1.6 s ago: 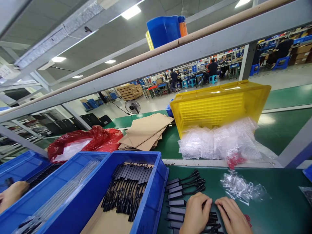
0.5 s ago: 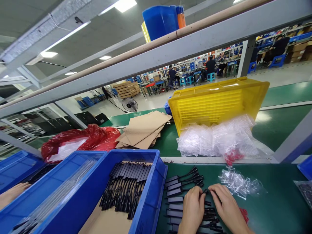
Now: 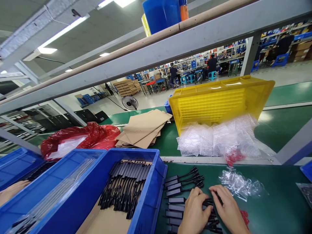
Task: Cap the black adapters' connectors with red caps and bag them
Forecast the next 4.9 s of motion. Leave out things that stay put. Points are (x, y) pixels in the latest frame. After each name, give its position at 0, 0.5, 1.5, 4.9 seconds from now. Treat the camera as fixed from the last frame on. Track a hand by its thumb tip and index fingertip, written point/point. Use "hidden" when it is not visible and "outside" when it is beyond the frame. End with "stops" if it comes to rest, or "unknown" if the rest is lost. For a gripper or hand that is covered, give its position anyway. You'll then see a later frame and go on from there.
left hand: (209, 209)/(212, 202) (207, 210)/(210, 206) (212, 201)/(211, 194) (204, 200)/(205, 200)

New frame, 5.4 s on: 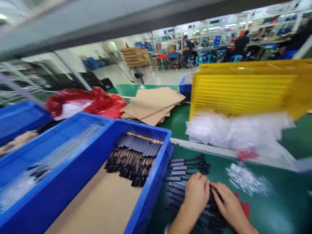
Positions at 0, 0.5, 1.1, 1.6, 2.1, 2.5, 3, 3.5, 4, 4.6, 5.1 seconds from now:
black adapter with short cable: hidden (172, 178) (171, 179) (180, 176) (179, 181) (171, 179) stops
left hand: (206, 183)/(208, 187) (203, 177)/(205, 179) (208, 182)/(207, 180) (221, 194)/(210, 188) (213, 187)/(213, 184) (209, 184)/(212, 179) (211, 184)/(211, 176) (209, 183)/(209, 183) (212, 182)/(208, 181) (213, 176)/(211, 176) (209, 172)/(210, 172)
right hand: (214, 193)/(210, 187) (215, 190)/(209, 187) (235, 184)/(233, 186) unknown

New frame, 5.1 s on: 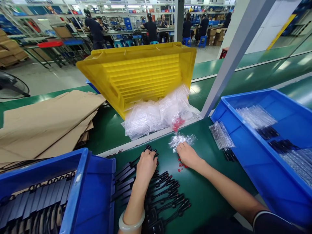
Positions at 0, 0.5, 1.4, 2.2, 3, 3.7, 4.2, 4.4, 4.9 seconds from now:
left hand: (155, 158)/(157, 156) (154, 155)/(155, 155) (155, 157)/(157, 153) (148, 155)/(149, 151) (153, 158)/(152, 153) (150, 155)/(150, 155) (151, 155)/(152, 150) (151, 155)/(152, 151) (148, 155)/(148, 151)
right hand: (182, 152)/(179, 154) (180, 154)/(179, 155) (158, 152)/(157, 153) (180, 148)/(180, 151) (178, 147)/(177, 151) (155, 150)/(152, 152) (152, 150)/(149, 151) (152, 152)/(148, 152) (163, 149)/(160, 150)

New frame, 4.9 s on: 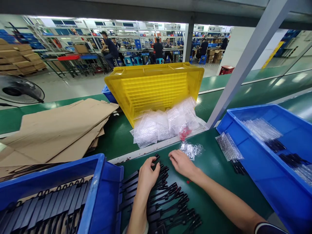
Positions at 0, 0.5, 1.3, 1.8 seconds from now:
right hand: (172, 158)/(169, 159) (190, 157)/(189, 160) (169, 155)/(167, 157) (161, 157)/(158, 157)

